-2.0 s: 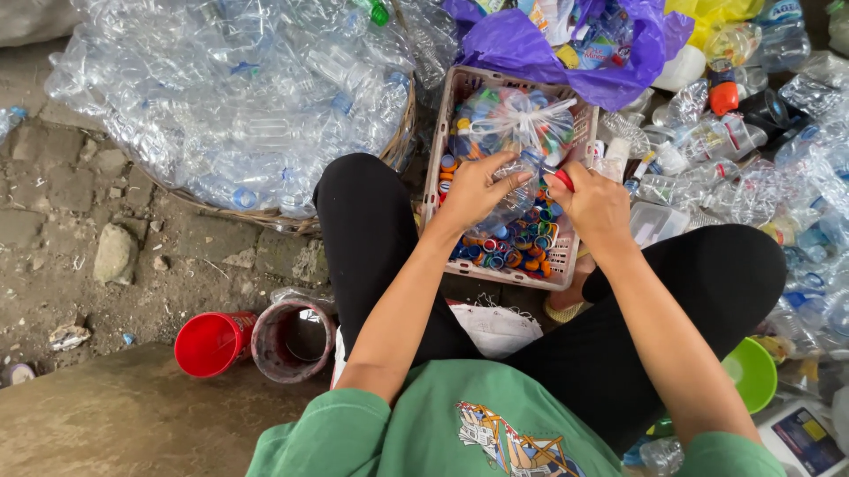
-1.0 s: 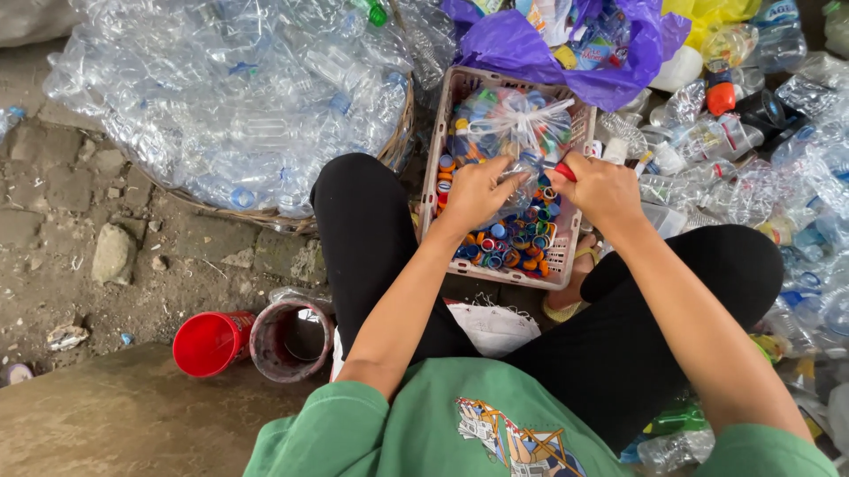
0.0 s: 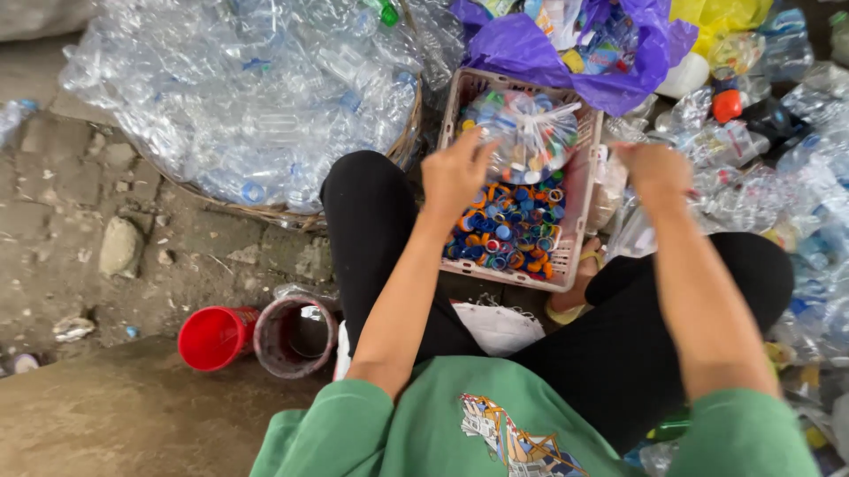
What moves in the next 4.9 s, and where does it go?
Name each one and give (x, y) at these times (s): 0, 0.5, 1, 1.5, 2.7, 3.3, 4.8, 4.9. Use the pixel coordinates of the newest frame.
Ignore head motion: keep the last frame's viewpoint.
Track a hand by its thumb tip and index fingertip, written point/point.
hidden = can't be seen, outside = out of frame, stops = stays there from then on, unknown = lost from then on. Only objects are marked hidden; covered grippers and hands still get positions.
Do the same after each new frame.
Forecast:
red-handled knife: (581, 160) (587, 147) (581, 150) hidden hidden hidden (561, 166) (560, 168)
crumpled clear plastic bottle: (492, 156) (519, 171) (521, 178) (523, 166) (523, 160) (511, 171) (513, 182) (512, 183)
left hand: (500, 143)/(484, 132) (523, 164)/(513, 147) (526, 167)/(514, 150) (518, 166)/(511, 149) (519, 163)/(511, 154) (521, 154)/(513, 144) (521, 167)/(514, 147) (517, 169)/(513, 148)
right hand: (618, 145)/(642, 171) (548, 148)/(551, 139) (550, 158)/(552, 148) (552, 168)/(540, 141) (549, 158)/(539, 129) (559, 157)/(558, 174) (549, 170)/(562, 167) (548, 170)/(559, 168)

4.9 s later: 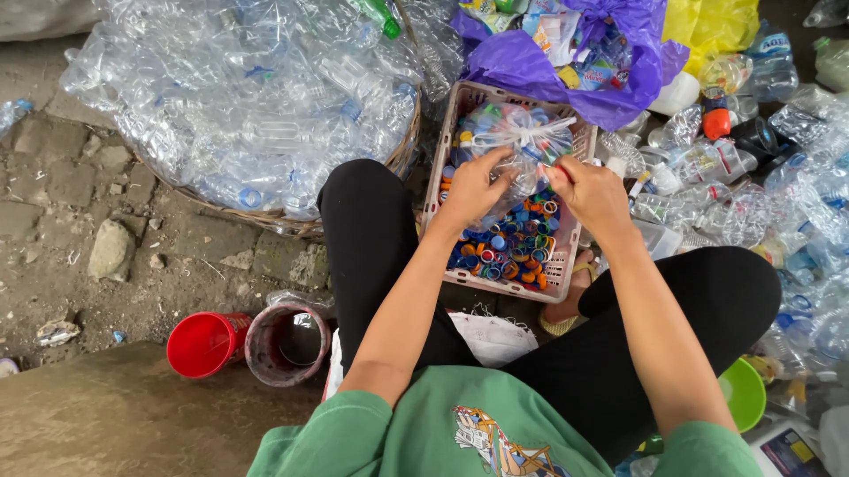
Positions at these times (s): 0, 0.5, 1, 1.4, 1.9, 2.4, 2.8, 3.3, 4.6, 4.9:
red-handled knife: (560, 174) (561, 173) (558, 172) (560, 171) (560, 170) (558, 168) (595, 156) (571, 166) (557, 177) (556, 177)
crumpled clear plastic bottle: (512, 188) (514, 188) (515, 181) (515, 180) (512, 190) (513, 189) (540, 184) (516, 203) (504, 202) (501, 202)
left hand: (517, 174)/(513, 154) (522, 172)/(518, 153) (523, 166)/(517, 145) (519, 166)/(516, 145) (523, 174)/(519, 150) (521, 170)/(518, 151) (562, 201)/(540, 164) (528, 173)/(513, 155) (516, 179)/(514, 170) (515, 182)/(512, 172)
right hand: (548, 176)/(559, 174) (544, 176)/(560, 172) (536, 173)/(562, 169) (540, 172)/(561, 172) (543, 173)/(560, 171) (537, 171)/(562, 166) (552, 157)/(556, 137) (578, 147)/(563, 156) (538, 180)/(560, 174) (536, 180)/(560, 174)

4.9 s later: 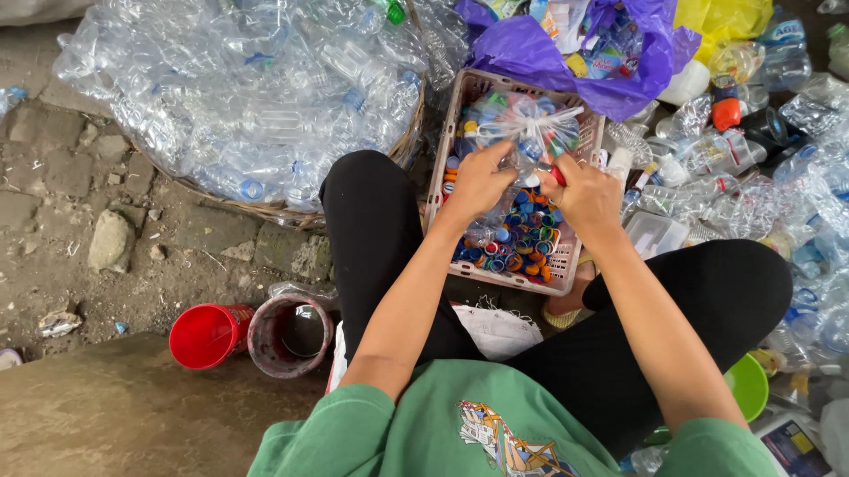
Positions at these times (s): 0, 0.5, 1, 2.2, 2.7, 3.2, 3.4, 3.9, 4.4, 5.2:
crumpled clear plastic bottle: (501, 199) (510, 215) (510, 224) (506, 216) (506, 218) (501, 211) (503, 209) (499, 201) (498, 197) (512, 197)
left hand: (516, 178)/(513, 168) (518, 183)/(523, 171) (517, 192)/(529, 173) (512, 187)/(524, 172) (515, 194)/(523, 184) (518, 186)/(516, 176) (518, 187)/(519, 178) (515, 173)/(507, 165) (516, 174)/(506, 168) (520, 175)/(520, 152)
right hand: (538, 176)/(562, 170) (553, 173)/(571, 163) (548, 182)/(568, 167) (544, 184)/(572, 177) (549, 192)/(567, 175) (539, 178)/(567, 171) (545, 179)/(572, 169) (534, 168)/(563, 168) (542, 166)/(566, 164) (522, 162)/(543, 155)

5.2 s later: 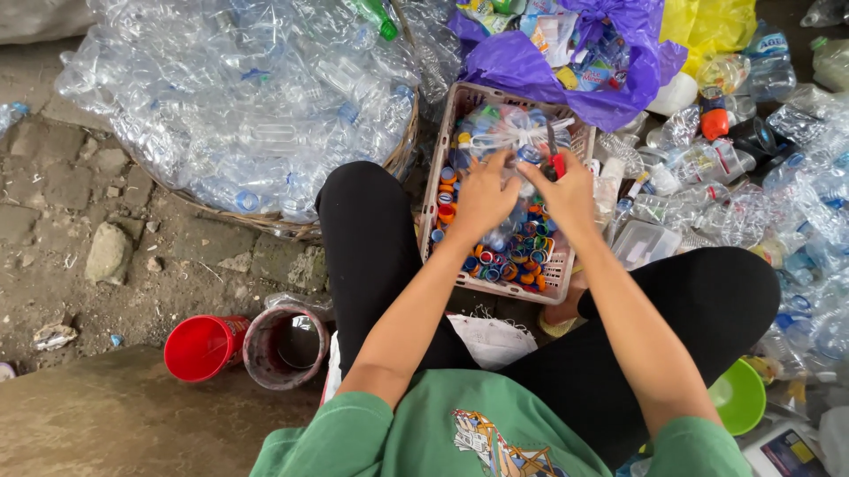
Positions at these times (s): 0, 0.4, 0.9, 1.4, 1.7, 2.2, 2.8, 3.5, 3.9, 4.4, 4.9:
red-handled knife: (558, 163) (552, 172) (544, 184) (543, 186) (548, 181) (546, 180) (548, 178) (543, 176) (540, 174) (537, 174) (572, 158)
crumpled clear plastic bottle: (508, 201) (492, 209) (489, 210) (489, 209) (492, 211) (493, 207) (491, 211) (487, 212) (490, 211) (494, 203) (500, 202)
left hand: (516, 179)/(515, 157) (479, 148)/(499, 181) (484, 150)/(499, 180) (499, 154)/(500, 183) (502, 154)/(504, 188) (496, 147)/(497, 181) (502, 153)/(502, 183) (497, 150)/(498, 181) (488, 147)/(492, 176) (493, 149)/(491, 177) (506, 156)/(500, 184)
right hand: (518, 166)/(538, 160) (545, 161)/(541, 186) (524, 183)/(543, 186) (523, 190)/(542, 184) (527, 186)/(546, 177) (528, 182)/(548, 179) (530, 184)/(547, 176) (526, 180)/(548, 171) (516, 175)/(550, 172) (547, 154)/(527, 188) (536, 164)/(547, 169)

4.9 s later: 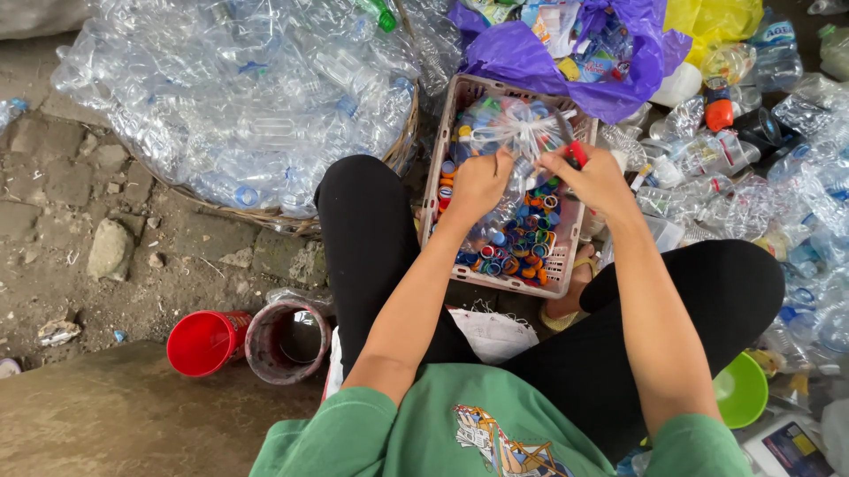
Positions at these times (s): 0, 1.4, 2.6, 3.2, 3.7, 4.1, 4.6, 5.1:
red-handled knife: (576, 154) (813, 267) (741, 231) (542, 284) (578, 191) (562, 211) (553, 221) (556, 221)
clear plastic bottle with blue neck ring: hidden hidden (790, 207) (517, 196) (513, 239) (508, 236) stops
left hand: (508, 152)/(502, 180) (492, 235)/(470, 226) (488, 226)/(472, 227) (508, 182)/(511, 171) (528, 209)/(536, 194) (496, 165)/(522, 196) (493, 167)/(513, 185) (497, 170)/(517, 202)
right hand: (538, 160)/(550, 164) (792, 271)/(798, 277) (740, 220)/(755, 207) (536, 260)/(539, 259) (542, 207)/(554, 195) (555, 214)/(558, 201) (542, 227)/(552, 212) (549, 229)/(553, 224)

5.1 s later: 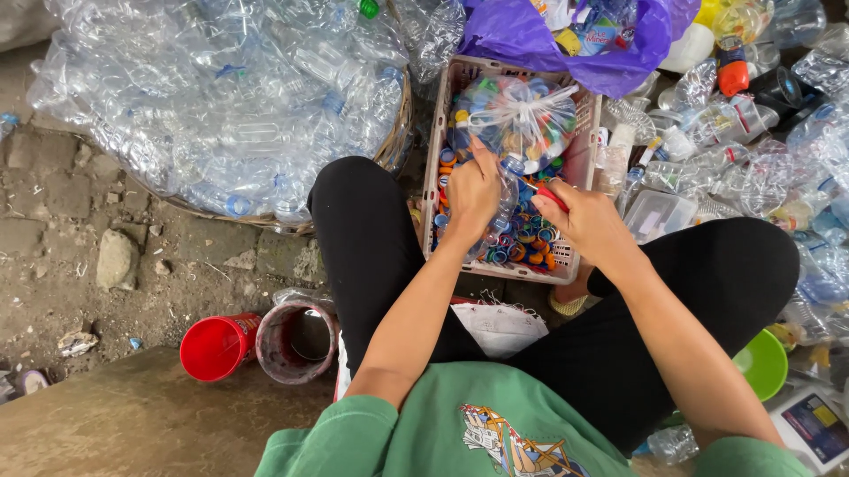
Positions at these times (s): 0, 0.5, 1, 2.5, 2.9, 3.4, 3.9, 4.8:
red-handled knife: (547, 195) (549, 191) (563, 182) (573, 175) (580, 173) (583, 174) (578, 176) (552, 189)
clear plastic bottle with blue neck ring: (497, 212) (498, 217) (501, 222) (502, 217) (503, 220) (508, 222) (512, 222) (510, 190)
left hand: (483, 148)/(507, 179) (497, 153)/(515, 176) (507, 152)/(518, 182) (507, 147)/(515, 179) (504, 159)/(521, 185) (519, 160)/(521, 191) (531, 171)/(517, 201) (467, 142)/(476, 157)
right hand: (538, 203)/(544, 198) (533, 198)/(559, 184) (545, 195)/(570, 173) (534, 177)/(540, 171) (541, 177)/(544, 173) (540, 185)/(544, 176) (542, 187)/(543, 178) (523, 210)/(540, 198)

